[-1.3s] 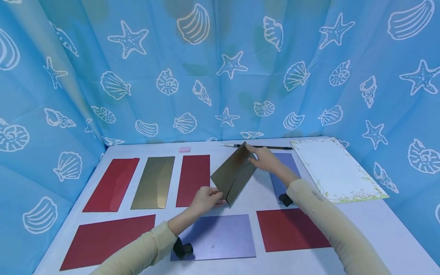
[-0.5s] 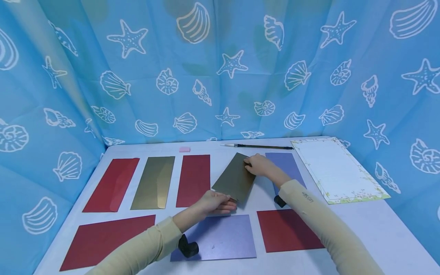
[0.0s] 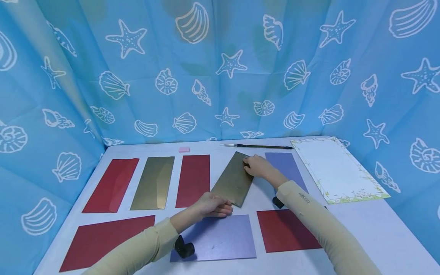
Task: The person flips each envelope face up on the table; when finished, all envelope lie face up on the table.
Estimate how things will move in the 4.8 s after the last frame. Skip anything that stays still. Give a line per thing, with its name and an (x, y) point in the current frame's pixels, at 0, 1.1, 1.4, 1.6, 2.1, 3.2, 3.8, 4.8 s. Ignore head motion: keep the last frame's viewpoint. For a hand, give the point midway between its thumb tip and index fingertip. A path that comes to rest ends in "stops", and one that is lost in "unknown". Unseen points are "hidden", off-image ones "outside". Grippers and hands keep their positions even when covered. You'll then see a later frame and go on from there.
left hand: (233, 199) (225, 196) (226, 197) (227, 199) (233, 203) (235, 203) (259, 199) (285, 197)
right hand: (245, 162) (246, 178) (246, 175) (244, 174) (243, 172) (242, 172) (263, 169) (295, 171)

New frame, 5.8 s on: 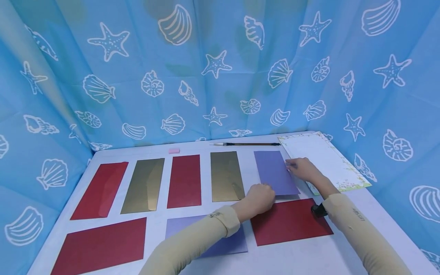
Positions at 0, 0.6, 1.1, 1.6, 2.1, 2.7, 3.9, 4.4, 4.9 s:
lavender envelope: (276, 173) (278, 169) (274, 161) (266, 166) (263, 172) (262, 173) (263, 172) stops
left hand: (270, 195) (274, 186) (277, 183) (277, 191) (279, 192) (273, 195) (250, 189) (252, 190) (258, 194)
right hand: (287, 163) (282, 156) (278, 149) (270, 157) (270, 162) (272, 161) (269, 179) (270, 179) (273, 178)

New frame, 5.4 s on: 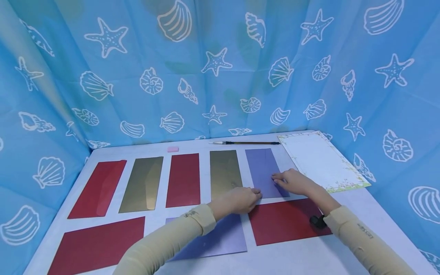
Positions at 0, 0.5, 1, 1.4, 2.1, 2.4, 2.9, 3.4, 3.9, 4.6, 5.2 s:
dark red envelope: (285, 222) (285, 222) (285, 222) (285, 222) (287, 221) (287, 221) (287, 222) (287, 221) (289, 215) (301, 225) (295, 225)
left hand: (261, 196) (261, 195) (262, 200) (268, 225) (266, 232) (265, 231) (266, 234) (265, 235) (265, 222) (263, 210) (259, 208)
right hand: (274, 178) (274, 178) (279, 182) (291, 199) (311, 226) (311, 227) (312, 227) (314, 228) (323, 214) (319, 202) (308, 202)

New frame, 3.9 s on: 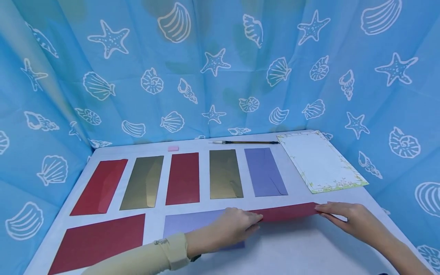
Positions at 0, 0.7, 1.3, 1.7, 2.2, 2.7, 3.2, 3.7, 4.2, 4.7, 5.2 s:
dark red envelope: (285, 212) (297, 222) (292, 222) stops
left hand: (262, 218) (261, 207) (257, 206) (255, 206) (255, 203) (264, 236) (263, 240) (251, 248) (203, 249) (178, 243) (177, 246)
right hand: (319, 211) (316, 200) (306, 200) (303, 200) (305, 199) (298, 230) (299, 237) (288, 228) (249, 231) (233, 235) (232, 236)

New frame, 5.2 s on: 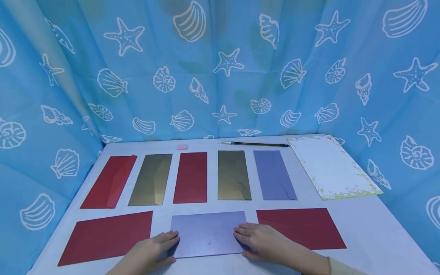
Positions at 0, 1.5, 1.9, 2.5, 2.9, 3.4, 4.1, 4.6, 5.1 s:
lavender envelope: (210, 234) (201, 229) (201, 240) (201, 235) (200, 234) (200, 231) (203, 226) (193, 234) (193, 234)
left hand: (184, 246) (171, 227) (173, 221) (177, 213) (177, 212) (185, 245) (187, 255) (150, 247) (93, 249)
right hand: (239, 240) (243, 219) (237, 214) (230, 209) (229, 210) (232, 241) (233, 249) (213, 245) (165, 242)

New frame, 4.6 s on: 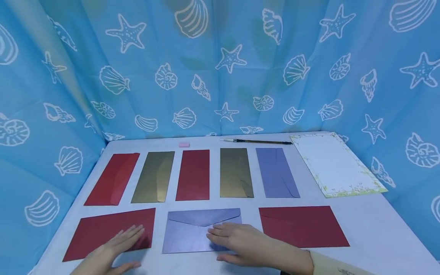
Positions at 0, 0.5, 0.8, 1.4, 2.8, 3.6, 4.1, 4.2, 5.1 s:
dark red envelope: (111, 233) (111, 233) (111, 233) (110, 234) (96, 234) (111, 239) stops
left hand: (153, 244) (98, 246) (91, 246) (94, 245) (62, 233) (90, 218) (86, 219) (84, 219) (104, 247)
right hand: (215, 242) (168, 239) (156, 239) (152, 236) (148, 212) (159, 210) (158, 207) (159, 205) (151, 249)

